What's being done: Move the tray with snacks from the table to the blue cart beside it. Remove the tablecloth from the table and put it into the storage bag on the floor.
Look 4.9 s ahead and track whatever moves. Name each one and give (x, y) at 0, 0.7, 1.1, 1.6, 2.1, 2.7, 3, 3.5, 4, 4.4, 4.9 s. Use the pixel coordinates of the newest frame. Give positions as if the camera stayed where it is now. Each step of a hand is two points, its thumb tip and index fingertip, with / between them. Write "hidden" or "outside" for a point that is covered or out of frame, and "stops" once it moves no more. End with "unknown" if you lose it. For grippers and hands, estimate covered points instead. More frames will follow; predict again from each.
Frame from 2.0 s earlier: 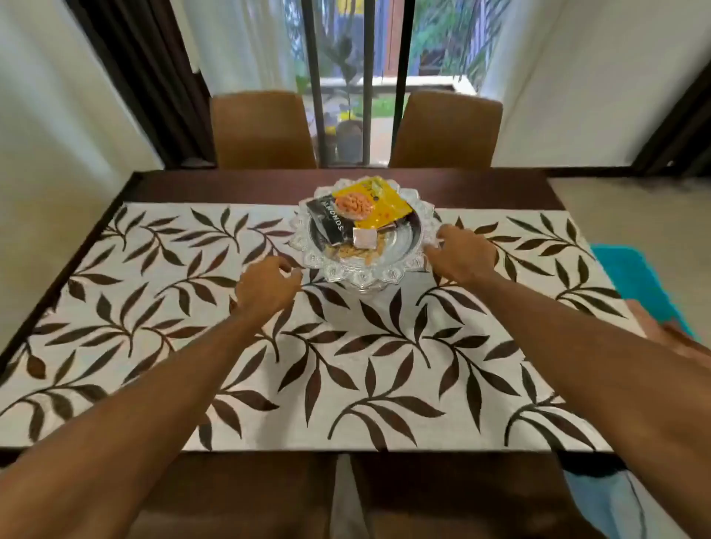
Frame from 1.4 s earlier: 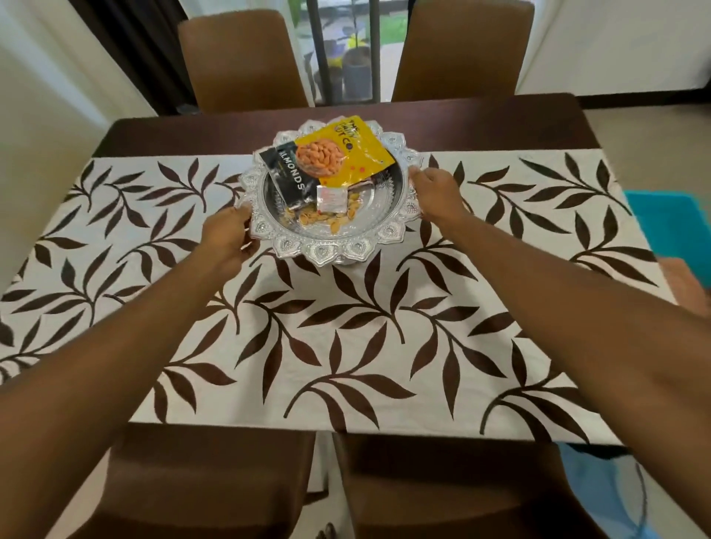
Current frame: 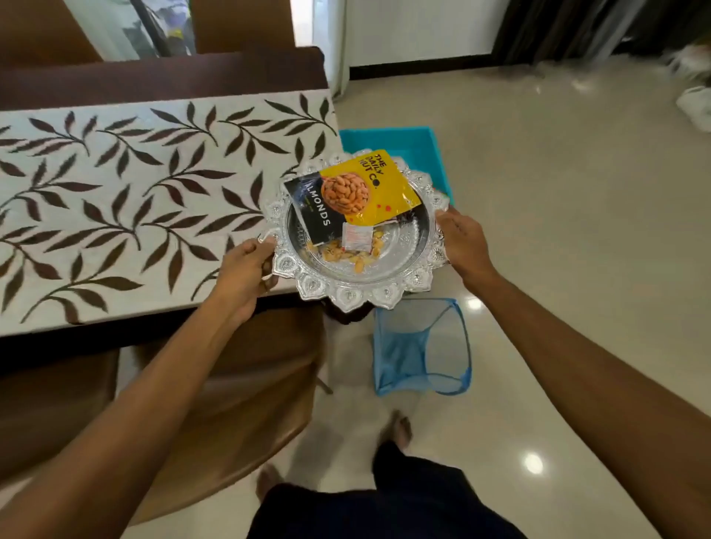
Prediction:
silver pedestal tray with snacks: (355, 230) (432, 156) (401, 117) (387, 131) stops
leaf-patterned white and brown tablecloth: (133, 189) (133, 189) (133, 189) (133, 189) (133, 189) (133, 189) (133, 189) (169, 165) (129, 177) (87, 194) (16, 192)
left hand: (275, 239)/(276, 249) (374, 168)/(380, 164) (360, 129)/(363, 128) (348, 139)/(349, 143) (350, 141)/(349, 149) (369, 133)/(372, 129) (322, 177)/(324, 169) (275, 278)/(259, 258) (220, 263)/(213, 245) (38, 286)/(11, 269) (38, 288)/(13, 263)
right hand: (436, 210)/(429, 216) (495, 153)/(500, 171) (453, 117)/(453, 132) (433, 132)/(428, 142) (432, 134)/(430, 146) (430, 161)/(431, 165) (391, 175)/(391, 183) (312, 263)/(318, 237) (247, 247)/(273, 212) (168, 244)/(193, 207) (47, 222)/(72, 199)

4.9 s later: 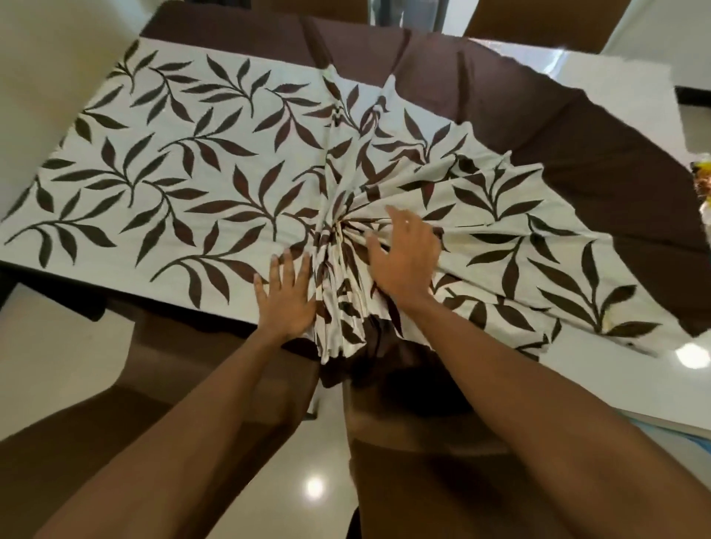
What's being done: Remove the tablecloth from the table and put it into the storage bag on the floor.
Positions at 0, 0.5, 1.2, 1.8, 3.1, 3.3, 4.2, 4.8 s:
leaf-patterned white and brown tablecloth: (344, 183) (330, 181) (344, 184) (344, 186) (345, 192) (345, 197) (345, 216) (347, 227)
left hand: (320, 288)/(303, 252) (306, 286)/(302, 260) (117, 226)/(74, 208) (276, 213)/(298, 229) (201, 216)/(210, 219) (186, 181)/(183, 172) (298, 134)/(294, 128) (288, 140)/(316, 119)
right hand: (370, 231)/(393, 207) (283, 232)/(317, 195) (292, 230)/(321, 207) (299, 225)/(325, 210) (300, 211)/(322, 199) (331, 174)/(352, 160) (323, 98)/(335, 98) (258, 263)/(312, 226)

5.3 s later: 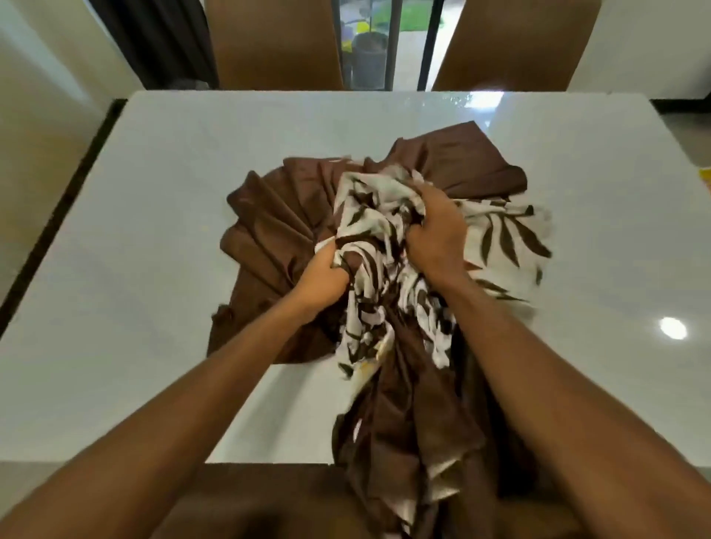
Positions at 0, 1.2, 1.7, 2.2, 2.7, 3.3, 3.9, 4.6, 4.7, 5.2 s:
leaf-patterned white and brown tablecloth: (378, 272) (397, 284) (399, 320) (380, 344) (363, 370) (432, 420) outside outside outside (699, 488)
left hand: (352, 265)/(362, 237) (406, 322)/(395, 237) (386, 359)/(394, 322) (352, 319)/(353, 298) (306, 362)/(303, 325) (407, 421)/(402, 414) outside outside outside (707, 485)/(678, 446)
right hand: (414, 222)/(410, 184) (395, 304)/(394, 276) (407, 279)/(383, 250) (370, 397)/(372, 303) (360, 391)/(364, 361) (401, 442)/(395, 383) outside outside outside (706, 454)/(698, 439)

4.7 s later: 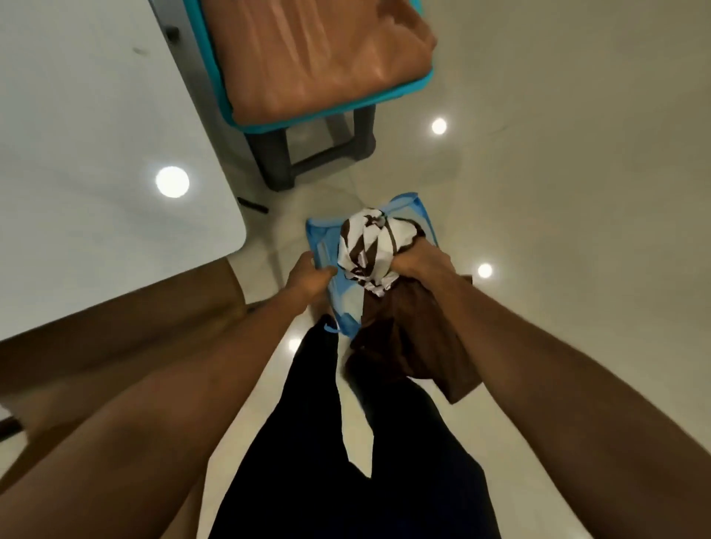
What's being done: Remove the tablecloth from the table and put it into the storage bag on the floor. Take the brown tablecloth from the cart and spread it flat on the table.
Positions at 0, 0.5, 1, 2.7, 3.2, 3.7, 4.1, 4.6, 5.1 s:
leaf-patterned white and brown tablecloth: (389, 289) (363, 259) (376, 250) stops
plain brown tablecloth: (317, 53) hidden hidden (309, 21) (313, 40) outside outside outside outside
left hand: (336, 269)/(319, 256) (317, 269)/(305, 238) (318, 266)/(296, 244) (234, 23)/(189, 23) (199, 17)/(187, 32) outside outside outside outside
right hand: (384, 261)/(406, 246) (334, 234)/(354, 214) (394, 230)/(392, 209) (310, 104)/(294, 64) (318, 75)/(305, 65) outside outside outside outside

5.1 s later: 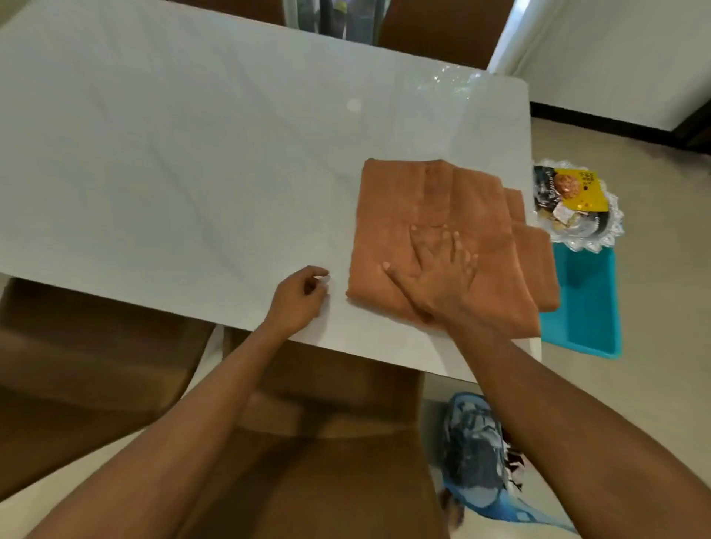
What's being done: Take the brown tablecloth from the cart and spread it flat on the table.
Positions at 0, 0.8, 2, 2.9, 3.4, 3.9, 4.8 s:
plain brown tablecloth: (444, 244) (269, 211) (354, 258) (380, 190) (381, 189) (388, 194) (357, 194)
left hand: (322, 283)/(326, 271) (198, 237)/(174, 231) (327, 282)/(320, 243) (394, 230)/(396, 217) (425, 279)/(402, 217) (342, 180)/(337, 170) (312, 181)/(320, 160)
right hand: (389, 262)/(416, 228) (242, 274)/(254, 247) (406, 284)/(416, 265) (417, 227)/(452, 220) (402, 225)/(400, 230) (422, 231)/(423, 225) (442, 229)/(472, 238)

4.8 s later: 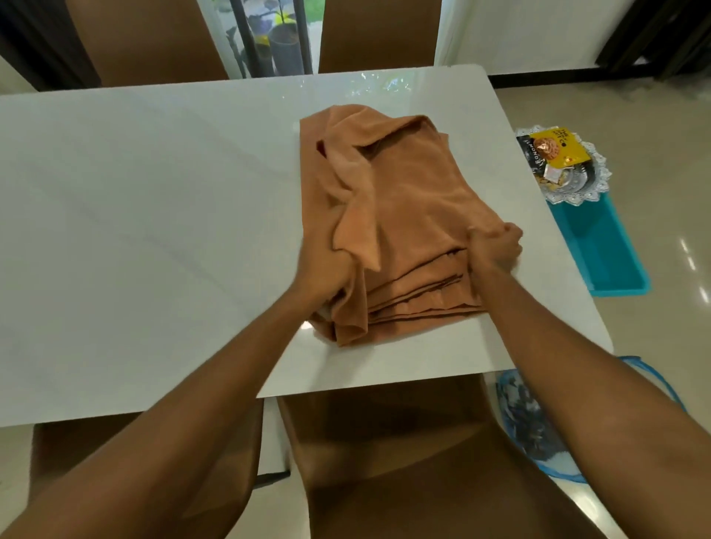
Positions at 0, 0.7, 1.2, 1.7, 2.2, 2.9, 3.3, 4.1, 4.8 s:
plain brown tablecloth: (389, 222) (399, 213) (365, 221) (289, 246) (292, 244) (357, 247) (272, 260) (268, 255) (252, 251)
right hand: (473, 228)/(501, 227) (414, 235)/(414, 226) (409, 231)/(411, 224) (370, 249)/(397, 222) (409, 245)/(415, 221) (392, 264)/(406, 244) (271, 301)/(285, 262) (411, 252)/(422, 234) (317, 251)/(330, 221)

